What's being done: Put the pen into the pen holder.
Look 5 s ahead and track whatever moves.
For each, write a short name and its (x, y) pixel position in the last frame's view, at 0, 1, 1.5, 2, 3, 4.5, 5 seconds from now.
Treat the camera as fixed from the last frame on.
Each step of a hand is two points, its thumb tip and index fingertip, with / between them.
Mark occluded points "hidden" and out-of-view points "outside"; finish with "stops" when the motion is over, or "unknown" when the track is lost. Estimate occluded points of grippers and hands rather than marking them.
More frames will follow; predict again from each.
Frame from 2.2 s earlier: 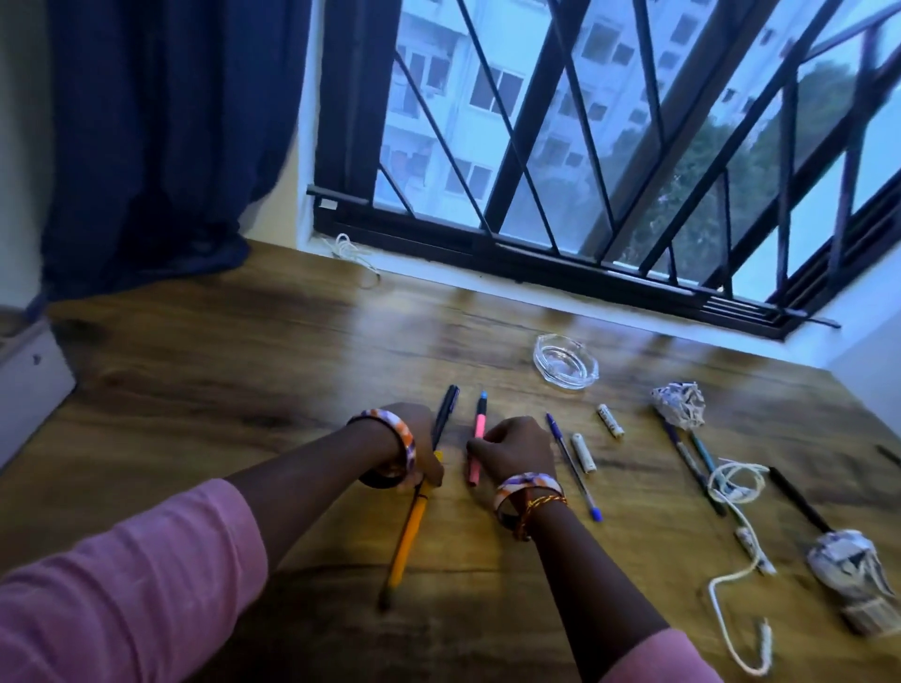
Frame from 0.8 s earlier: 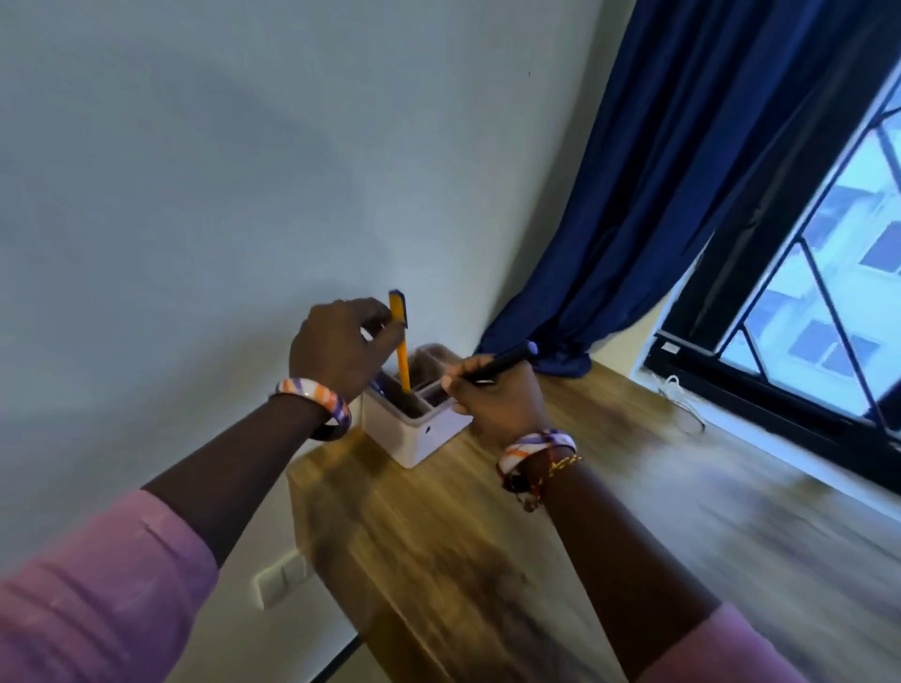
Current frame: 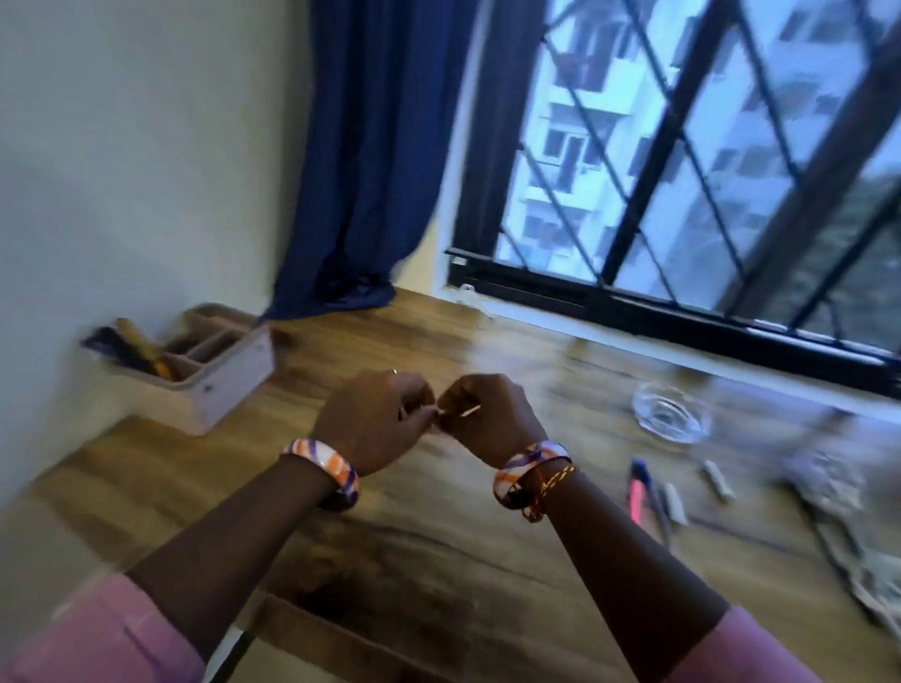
pink pen: (636, 496) (541, 433) (203, 222) hidden hidden hidden hidden
clear pen with blue cap: (659, 510) (610, 488) (348, 306) (268, 317) hidden hidden hidden
left hand: (442, 400)/(435, 401) (505, 454)/(507, 461) (270, 254)/(251, 251) (232, 297)/(223, 285) outside outside outside
right hand: (433, 417)/(437, 410) (589, 510)/(602, 512) (351, 355)/(357, 367) (252, 294)/(261, 276) outside outside outside

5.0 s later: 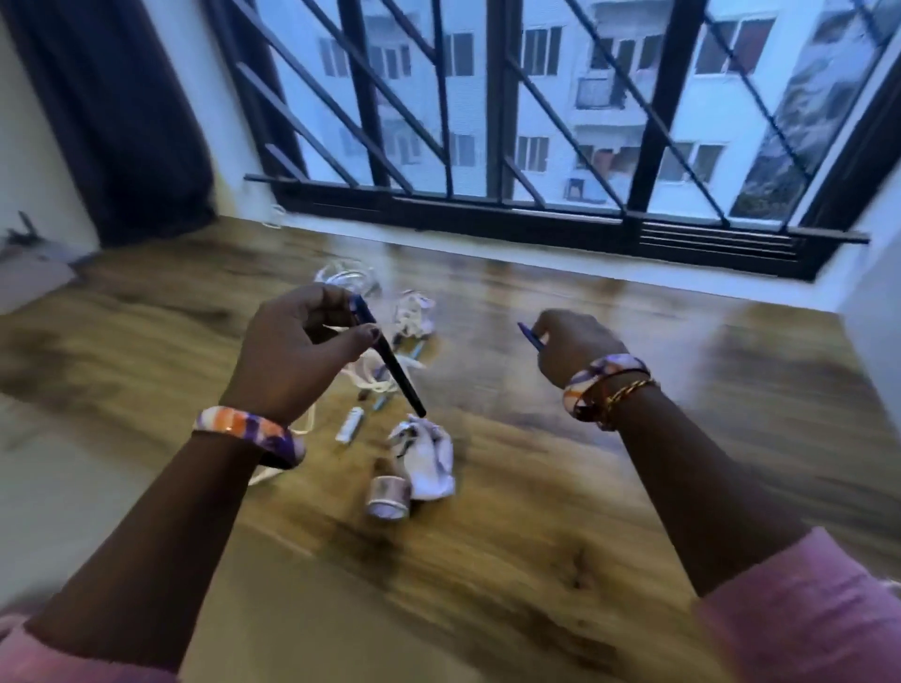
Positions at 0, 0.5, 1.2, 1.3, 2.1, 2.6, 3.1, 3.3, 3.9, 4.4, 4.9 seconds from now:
black pen with blue clip: (390, 358) outside outside outside hidden hidden hidden hidden hidden hidden hidden
patterned pen with blue cap: (532, 338) outside outside outside outside hidden hidden hidden hidden hidden hidden
patterned pen with blue cap: (377, 356) (377, 356) (377, 356) (377, 356) (377, 356) (377, 356) (377, 356) (377, 356) (361, 359) (221, 274) outside
teal pen: (401, 372) (401, 372) (401, 372) (401, 372) (401, 372) (401, 372) (401, 372) (401, 372) (406, 390) (242, 247) outside
left hand: (377, 328)/(373, 312) outside outside outside outside (70, 252)/(81, 248) (253, 364)/(263, 354) (304, 353)/(309, 347) (383, 313)/(365, 326) (222, 256)/(219, 253) outside
right hand: (543, 343)/(535, 339) outside outside outside outside (93, 266)/(93, 261) (246, 381)/(255, 379) (277, 363)/(283, 360) (412, 340)/(425, 349) (284, 232)/(269, 227) (12, 175)/outside

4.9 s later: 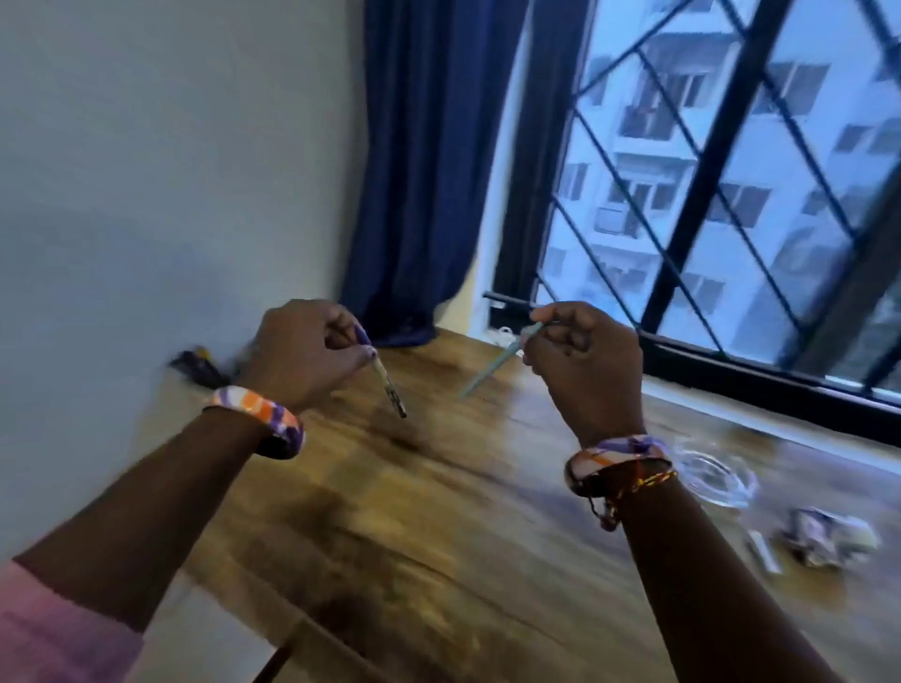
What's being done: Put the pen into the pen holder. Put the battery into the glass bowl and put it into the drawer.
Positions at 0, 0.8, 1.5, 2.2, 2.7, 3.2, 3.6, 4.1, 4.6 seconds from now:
teal pen: (503, 359) (293, 319) hidden hidden hidden hidden hidden hidden hidden
white battery: (702, 569) (702, 569) (702, 569) (702, 569) (708, 556) (702, 471) stops
white battery: (763, 552) (763, 552) (763, 552) (763, 552) (763, 552) (763, 552) (763, 552) (747, 535) (723, 453)
white battery: outside outside outside outside outside (863, 532) (709, 469) stops
left hand: (375, 345)/(370, 340) (276, 296)/(270, 288) outside outside (721, 563)/(706, 546) (725, 451)/(699, 446) (691, 457)/(674, 445) (660, 483)/(633, 449) (661, 486)/(635, 454)
right hand: (526, 338)/(526, 320) (318, 309)/(320, 291) outside outside outside (876, 528)/(868, 516) (743, 451)/(748, 453) (748, 534)/(747, 529) (721, 445)/(720, 443)

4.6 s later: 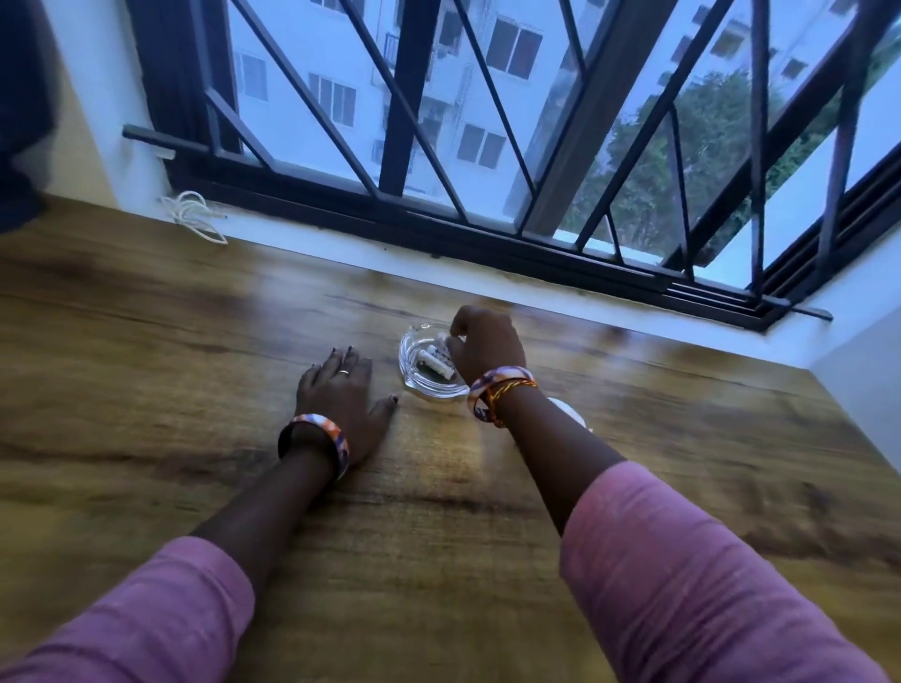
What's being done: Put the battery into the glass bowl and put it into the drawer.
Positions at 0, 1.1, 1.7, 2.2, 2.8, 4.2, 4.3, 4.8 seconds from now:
wooden drawer: (149, 662) (149, 662) (149, 662) (54, 637) outside hidden hidden hidden
left hand: (393, 393)/(368, 357) outside/(329, 594) outside outside unknown
right hand: (452, 335)/(452, 332) outside outside outside outside unknown

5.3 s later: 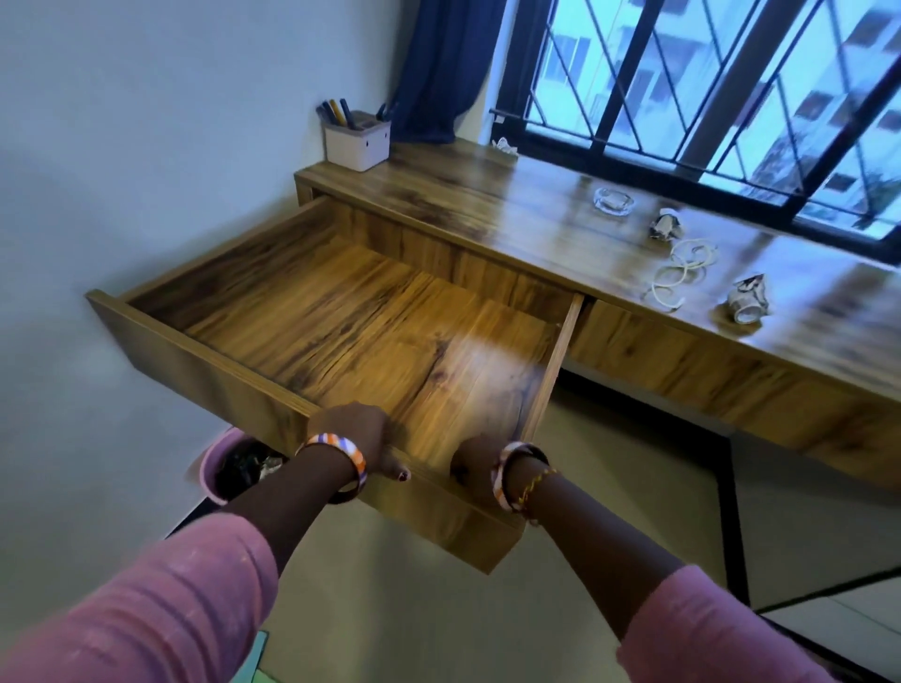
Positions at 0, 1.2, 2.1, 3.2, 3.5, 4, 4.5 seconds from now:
white battery: hidden hidden (606, 208) (457, 366) (397, 439) (407, 460) hidden
white battery: hidden hidden (616, 205) (478, 356) (415, 425) (427, 451) hidden
white battery: hidden hidden (611, 207) (468, 361) (406, 432) (418, 456) hidden
glass bowl: (612, 201) (612, 201) (616, 204) (525, 333) (442, 409) (443, 439) hidden
wooden drawer: (352, 352) (432, 329) stops
left hand: (411, 473)/(378, 449) (630, 333)/(636, 330) (603, 203)/(587, 206) (472, 342)/(477, 354) (396, 414)/(383, 428) (385, 423)/(374, 431) (570, 366)/(546, 365)
right hand: (471, 473)/(463, 473) (728, 302)/(693, 311) (698, 195)/(685, 208) (519, 336)/(521, 339) (450, 394)/(444, 393) (459, 434)/(453, 422) (600, 316)/(591, 295)

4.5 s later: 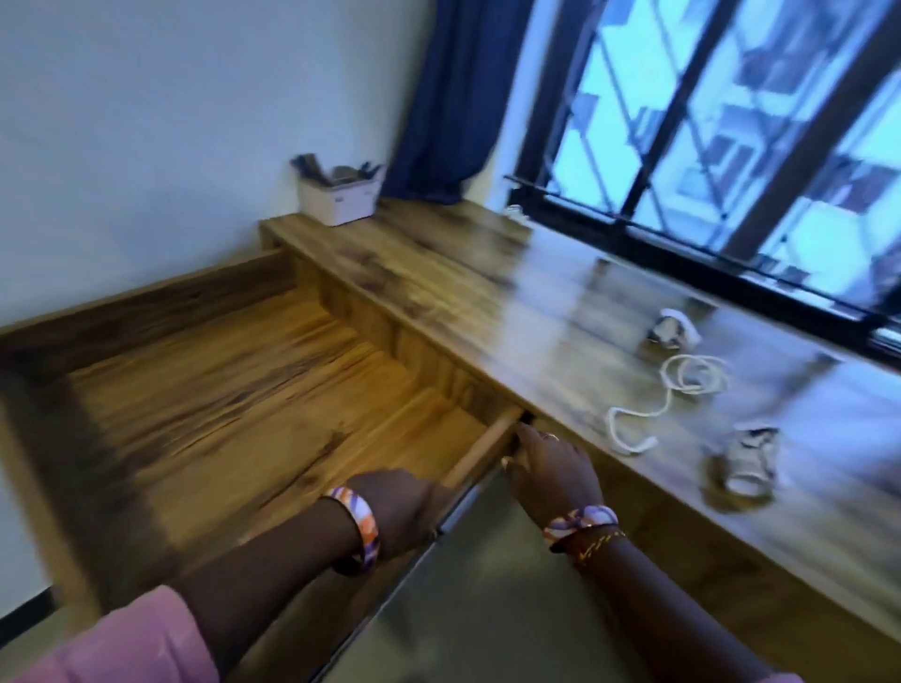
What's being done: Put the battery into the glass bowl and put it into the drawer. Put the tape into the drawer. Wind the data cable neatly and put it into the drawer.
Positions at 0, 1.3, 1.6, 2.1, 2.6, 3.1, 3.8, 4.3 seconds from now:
roll of tape: (749, 479) (749, 479) (749, 479) (749, 479) (692, 451) (297, 503) hidden hidden
white data cable: (687, 380) (698, 365) (693, 364) (639, 387) stops
left hand: (434, 525)/(413, 510) (690, 363)/(682, 351) (682, 350)/(680, 351) (658, 422)/(614, 377) (677, 440)/(637, 410) (287, 498)/(299, 499) (386, 487)/(389, 495) (663, 437)/(632, 416)
right hand: (506, 456)/(509, 420) (718, 377)/(706, 358) (743, 370)/(738, 360) (794, 451)/(779, 441) (720, 454)/(702, 432) (369, 487)/(365, 482) (390, 478)/(392, 492) (700, 477)/(677, 454)

